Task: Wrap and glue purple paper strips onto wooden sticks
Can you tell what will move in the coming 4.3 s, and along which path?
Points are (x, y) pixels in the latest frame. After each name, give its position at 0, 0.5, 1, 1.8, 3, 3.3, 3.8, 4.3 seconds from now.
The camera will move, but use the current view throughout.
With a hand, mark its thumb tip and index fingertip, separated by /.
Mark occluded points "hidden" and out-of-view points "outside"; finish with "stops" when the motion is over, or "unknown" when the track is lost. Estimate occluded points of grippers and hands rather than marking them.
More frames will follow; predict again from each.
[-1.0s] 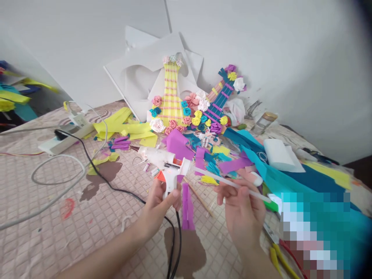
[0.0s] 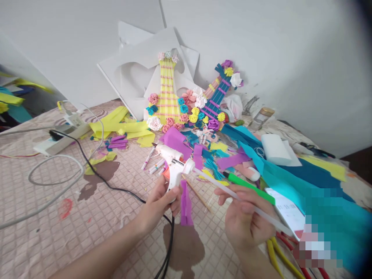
purple paper strip: (185, 203) (185, 203) (185, 203) (185, 203) (187, 204) (189, 205) (193, 208) (199, 216)
white hot glue gun: (174, 164) (171, 164) (168, 168) (169, 170) (240, 172) stops
long translucent glue stick: (241, 201) (232, 186) (227, 185) (228, 189) (319, 231) (317, 230) (320, 232) (322, 233)
left hand: (179, 186)/(178, 183) (179, 190)/(178, 185) (178, 196)/(177, 185) (180, 197)/(179, 188) (183, 197)/(181, 196) (186, 200)/(187, 196) (188, 204)/(191, 196) (193, 212)/(197, 209)
right hand: (246, 203)/(240, 195) (236, 188)/(229, 185) (232, 186)/(226, 184) (234, 190)/(222, 185) (224, 181)/(221, 187) (218, 182)/(217, 186) (220, 182)/(218, 183) (222, 182)/(219, 180)

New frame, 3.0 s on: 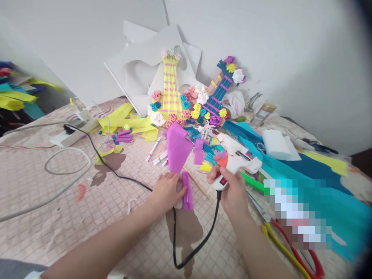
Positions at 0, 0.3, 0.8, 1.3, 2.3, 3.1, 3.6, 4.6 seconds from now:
purple paper strip: (187, 191) (189, 192) (193, 195) (198, 202) (186, 182) (185, 176) (183, 180) (183, 181)
white hot glue gun: (234, 157) (233, 158) (233, 158) (235, 159) (212, 162) stops
long translucent glue stick: (299, 205) (299, 205) (301, 206) (303, 207) hidden (277, 195) (277, 196) (277, 198)
left hand: (184, 186)/(182, 185) (187, 188)/(187, 185) (189, 192)/(192, 185) (193, 199)/(196, 197) (187, 178)/(185, 175) (188, 180)/(188, 176) (186, 178)/(185, 177) (179, 176)/(182, 173)
right hand: (220, 168)/(218, 173) (215, 169)/(214, 173) (217, 169)/(215, 170) (219, 169)/(217, 168) (194, 178)/(197, 171) (197, 180)/(193, 174) (194, 184)/(189, 176) (192, 188)/(194, 173)

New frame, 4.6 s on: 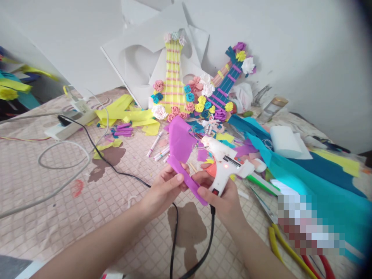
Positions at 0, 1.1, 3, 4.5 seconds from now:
purple paper strip: (188, 181) (191, 179) (166, 209) (197, 165)
white hot glue gun: (224, 161) (231, 160) (138, 152) (138, 152)
scissors with red and yellow handles: (280, 232) (280, 232) (286, 236) (231, 164)
left hand: (184, 175)/(187, 171) (186, 172)/(190, 170) (164, 202)/(168, 189) (203, 171)/(200, 169)
right hand: (198, 189)/(199, 171) (201, 180)/(205, 168) (280, 234)/(280, 222) (199, 165)/(213, 164)

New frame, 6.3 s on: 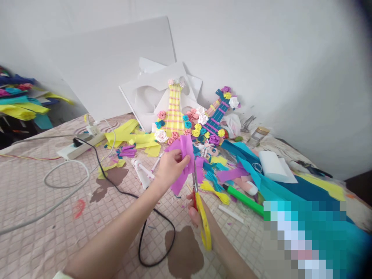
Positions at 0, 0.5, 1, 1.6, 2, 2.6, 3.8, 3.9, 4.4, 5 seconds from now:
purple paper strip: (187, 153) (186, 154) (186, 155) (186, 154) (186, 154) (190, 156) (190, 157) (190, 157) (193, 160) (193, 158)
left hand: (190, 158)/(187, 162) (189, 158)/(188, 161) (189, 158)/(188, 161) (190, 157)/(188, 160) (190, 157)/(189, 160) (194, 159)/(192, 163) (196, 159)/(193, 165) (196, 159)/(193, 165) (199, 162)/(194, 168) (192, 154)/(191, 163)

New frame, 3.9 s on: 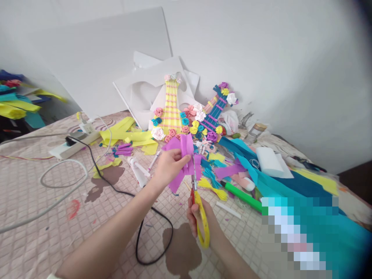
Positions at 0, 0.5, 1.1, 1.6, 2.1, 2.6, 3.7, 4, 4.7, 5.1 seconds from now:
purple paper strip: (187, 154) (190, 157) (190, 155) (192, 157) (194, 159) stops
left hand: (193, 156)/(190, 162) (196, 159)/(191, 166) (189, 151)/(188, 160) (195, 154)/(193, 158) (197, 157)/(196, 161) (199, 157)/(197, 162) (198, 158)/(197, 161) (198, 157)/(196, 161) (200, 159)/(197, 162) (201, 160)/(197, 164)
right hand: (190, 200)/(189, 207) (197, 202)/(190, 208) (200, 204)/(189, 208) (199, 202)/(189, 207) (200, 200)/(190, 205) (198, 200)/(191, 205) stops

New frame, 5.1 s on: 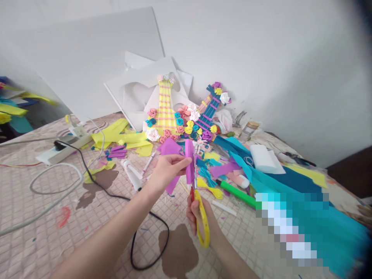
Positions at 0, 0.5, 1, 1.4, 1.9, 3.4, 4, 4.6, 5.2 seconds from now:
purple paper strip: (189, 161) (191, 163) (192, 164) (192, 164) (193, 165) (193, 169) stops

